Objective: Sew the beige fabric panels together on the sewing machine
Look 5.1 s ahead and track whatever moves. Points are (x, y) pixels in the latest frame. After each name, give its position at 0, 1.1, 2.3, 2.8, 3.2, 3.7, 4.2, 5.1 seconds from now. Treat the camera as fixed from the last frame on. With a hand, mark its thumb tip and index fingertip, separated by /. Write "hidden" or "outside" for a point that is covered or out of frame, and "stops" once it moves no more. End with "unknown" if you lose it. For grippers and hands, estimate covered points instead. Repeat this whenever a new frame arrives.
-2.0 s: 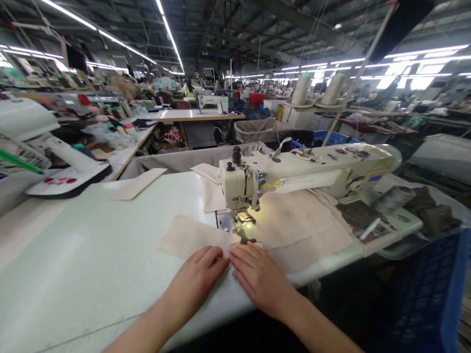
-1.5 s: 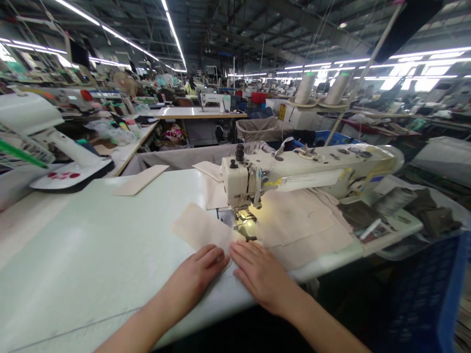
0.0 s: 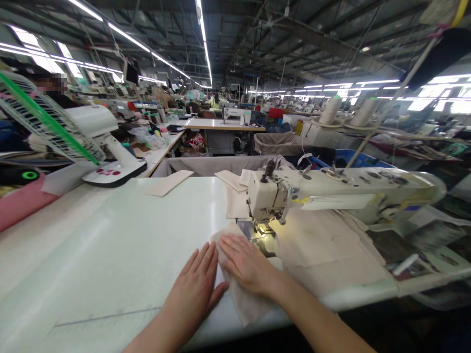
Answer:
beige fabric panel: (241, 275) (232, 254) (240, 264) (238, 264) (241, 265) (243, 263) (246, 251) (245, 219)
left hand: (225, 282)/(222, 253) (210, 230)/(203, 229) (212, 232)/(212, 231) (219, 230)/(217, 233) (245, 252)/(253, 236) (236, 231)/(238, 216) (248, 257)/(252, 236) (249, 228)/(254, 218)
right hand: (222, 261)/(216, 242) (260, 266)/(263, 252) (269, 264)/(261, 268) (261, 267)/(264, 289) (262, 278)/(264, 276) (264, 292)/(254, 290) (266, 289)/(262, 277) (254, 262)/(254, 249)

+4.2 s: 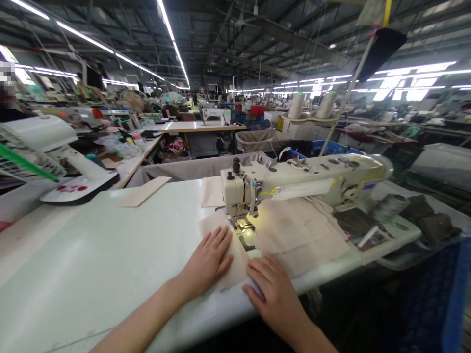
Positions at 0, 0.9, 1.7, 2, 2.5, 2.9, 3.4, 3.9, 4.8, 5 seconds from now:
beige fabric panel: (227, 250) (225, 219) (225, 215) (224, 213) (222, 214) (221, 209) (220, 202) stops
left hand: (230, 255)/(234, 235) (229, 228)/(235, 217) (231, 226)/(233, 218) (230, 226)/(232, 218) (234, 247)/(238, 246) (232, 241)/(238, 238) (231, 233)/(238, 228) (229, 234)/(235, 227) stops
right hand: (246, 283)/(242, 272) (235, 259)/(235, 247) (236, 260)/(235, 247) (234, 259)/(234, 246) (234, 259)/(234, 244) (233, 250)/(233, 238) (235, 259)/(234, 241) stops

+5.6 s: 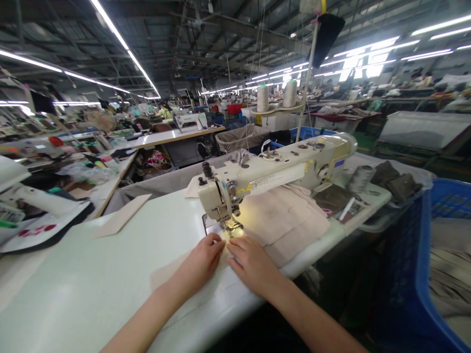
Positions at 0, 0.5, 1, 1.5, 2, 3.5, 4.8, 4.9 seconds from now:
beige fabric panel: (195, 269) (196, 264) (196, 261) (195, 250) (192, 243) (195, 270) (197, 264) (197, 264)
left hand: (221, 248)/(227, 250) (225, 249)/(230, 241) (225, 249)/(230, 240) (225, 251)/(230, 244) (221, 237)/(226, 230) (223, 252)/(227, 238) (226, 250)/(229, 238) (227, 254)/(232, 246)
right hand: (228, 260)/(225, 251) (230, 261)/(228, 255) (232, 261)/(228, 251) (230, 251)/(227, 245) (228, 250)/(226, 241) (231, 254)/(227, 257) (234, 254)/(230, 253) (235, 256)/(229, 253)

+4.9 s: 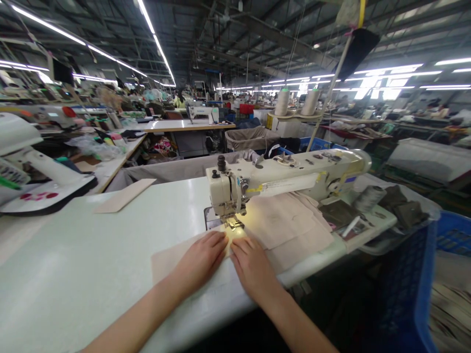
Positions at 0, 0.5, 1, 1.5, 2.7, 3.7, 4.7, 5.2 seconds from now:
beige fabric panel: (194, 256) (195, 256) (193, 247) (193, 241) (192, 231) (201, 264) (195, 247) (193, 248)
left hand: (225, 251)/(230, 244) (226, 260)/(235, 252) (225, 252)/(230, 244) (222, 242)/(228, 236) (220, 232)/(227, 229) (188, 240)/(183, 230) (225, 244)/(230, 237) (224, 245)/(230, 237)
right hand: (233, 254)/(227, 250) (233, 253)/(227, 250) (231, 247)/(227, 242) (230, 243)/(226, 236) (230, 246)/(226, 237) (250, 254)/(233, 245) (235, 248)/(225, 249) (235, 248)/(226, 251)

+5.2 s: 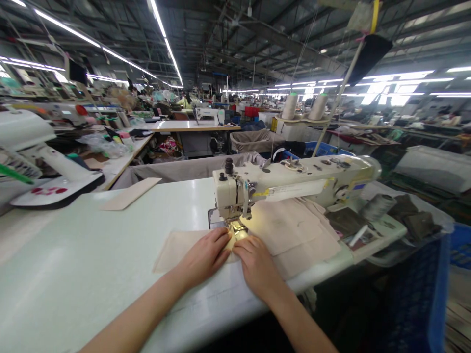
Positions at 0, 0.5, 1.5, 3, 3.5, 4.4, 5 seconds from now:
beige fabric panel: (197, 250) (197, 248) (198, 226) (197, 226) (233, 278) (225, 256) (218, 243)
left hand: (228, 248)/(233, 241) (228, 247)/(234, 239) (226, 237)/(231, 237) (223, 237)/(230, 230) (228, 263)/(233, 255) (222, 248)/(228, 239) (227, 273)/(230, 249)
right hand: (239, 252)/(230, 254) (239, 252)/(229, 253) (235, 241)/(227, 237) (236, 252)/(229, 247) (238, 261)/(231, 260) (231, 251)/(229, 250) (255, 243)/(255, 244)

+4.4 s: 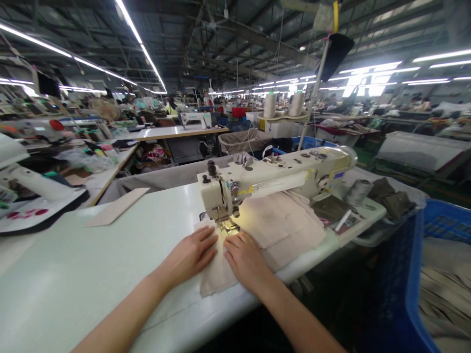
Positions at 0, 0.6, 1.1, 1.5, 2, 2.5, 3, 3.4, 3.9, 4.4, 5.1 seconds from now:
beige fabric panel: (219, 257) (210, 246) (177, 210) stops
beige fabric panel: (272, 221) (271, 224) (260, 240) (230, 279) (200, 272) (201, 271) (203, 268) (203, 268) (200, 273) (198, 274) (207, 271)
left hand: (215, 249)/(220, 240) (223, 273)/(224, 249) (208, 242)/(215, 236) (203, 293)/(220, 283) (177, 277)/(180, 285) (173, 276)/(174, 282) (176, 275)/(174, 282) (177, 273)/(174, 283) (167, 275)/(163, 280) (165, 275)/(162, 274) (176, 283)/(189, 272)
right hand: (225, 251)/(222, 250) (247, 241)/(247, 241) (260, 234)/(261, 241) (221, 312)/(223, 281) (230, 260)/(232, 244) (231, 262)/(226, 260) (232, 263)/(227, 263) (233, 261)/(227, 264) (234, 262)/(229, 267) (234, 262)/(230, 267) (232, 266)/(224, 265)

